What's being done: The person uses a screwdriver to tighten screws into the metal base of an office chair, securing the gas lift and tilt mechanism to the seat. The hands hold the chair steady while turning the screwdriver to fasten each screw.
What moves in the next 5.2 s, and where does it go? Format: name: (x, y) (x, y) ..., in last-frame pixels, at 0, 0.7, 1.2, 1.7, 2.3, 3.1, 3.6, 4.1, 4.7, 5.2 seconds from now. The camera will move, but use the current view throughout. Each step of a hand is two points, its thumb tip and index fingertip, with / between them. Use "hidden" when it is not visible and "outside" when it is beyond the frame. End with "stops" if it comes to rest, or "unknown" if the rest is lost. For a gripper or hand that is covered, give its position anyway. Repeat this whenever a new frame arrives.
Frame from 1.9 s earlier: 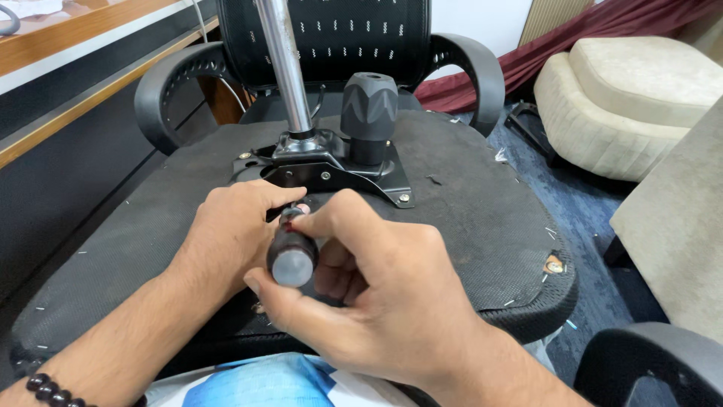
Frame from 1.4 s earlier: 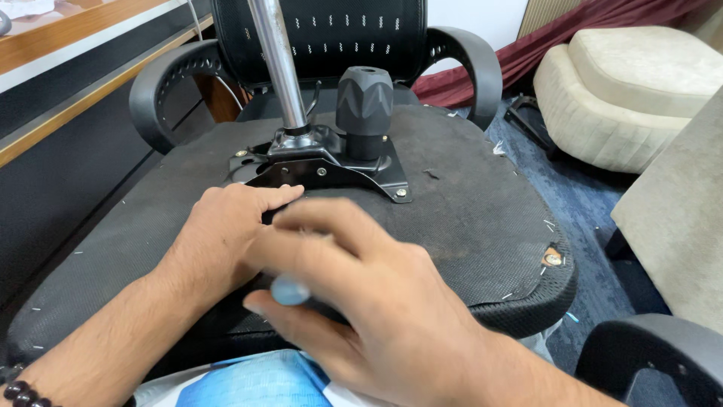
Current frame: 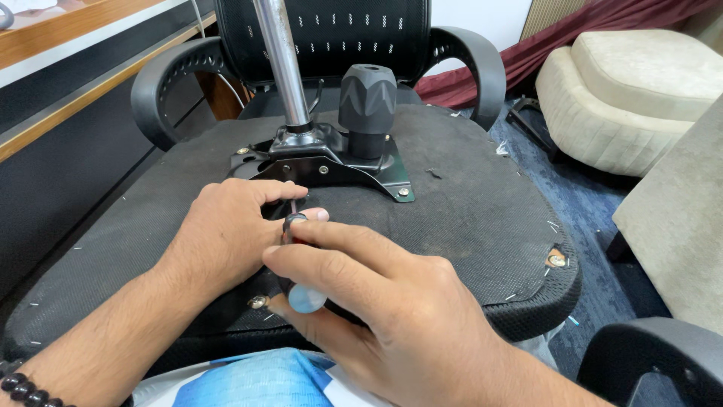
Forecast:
black and red screwdriver: (299, 243) (302, 247) (309, 250) (305, 251) (315, 241) (320, 242) (337, 235) stops
left hand: (325, 217)/(302, 196) (330, 215)/(302, 210) (321, 220)/(293, 181) (320, 219)/(298, 187) (302, 218)/(290, 179) (319, 216)/(281, 191) (313, 216)/(280, 189) (310, 215)/(280, 193) (304, 219)/(288, 215) (305, 221)/(288, 211)
right hand: (281, 320)/(276, 260) (288, 323)/(275, 274) (275, 305)/(333, 263) (277, 305)/(304, 250) (309, 283)/(310, 224) (324, 283)/(344, 257) (346, 252)/(340, 226) (324, 270)/(325, 235) (325, 264)/(320, 234) (328, 261)/(324, 239)

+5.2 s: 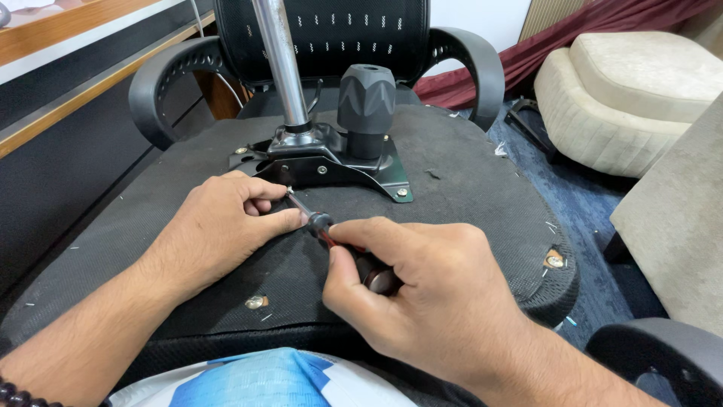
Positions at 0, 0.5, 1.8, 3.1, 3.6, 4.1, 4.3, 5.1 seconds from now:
black and red screwdriver: (336, 239) (331, 244) (329, 240) (310, 251) (317, 249) (330, 237) (341, 233) (324, 252)
left hand: (307, 221)/(290, 211) (306, 224)/(285, 215) (294, 207)/(280, 198) (290, 205)/(286, 191) (285, 205)/(287, 188) stops
right hand: (331, 260)/(327, 239) (321, 277)/(325, 247) (310, 277)/(336, 229) (329, 307)/(309, 247) (351, 327)/(300, 283) (296, 251)/(355, 215) (328, 240)/(379, 275) (327, 313)/(319, 258)

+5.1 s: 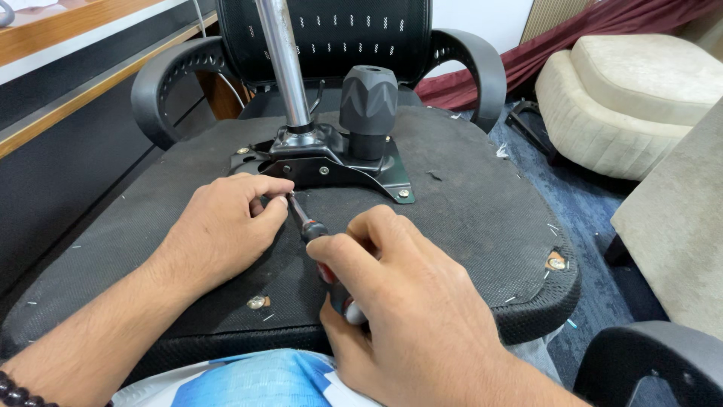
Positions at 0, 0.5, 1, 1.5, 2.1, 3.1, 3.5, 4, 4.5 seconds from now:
black and red screwdriver: (323, 253) (328, 248) (331, 252) (325, 244) (329, 247) (334, 244) (349, 240) (344, 235) (344, 242)
left hand: (283, 204)/(286, 190) (278, 203)/(283, 193) (278, 205)/(284, 199) (291, 204)/(298, 200) (298, 206)/(300, 199) (303, 207)/(295, 195) (305, 209)/(296, 194) (307, 212)/(303, 198) (303, 211)/(296, 203)
right hand: (327, 314)/(318, 259) (315, 272)/(372, 281) (328, 293)/(366, 277) (291, 271)/(347, 264) (331, 310)/(323, 256) (330, 286)/(331, 251) (346, 278)/(340, 227) (317, 252)/(352, 240) (331, 272)/(336, 239)

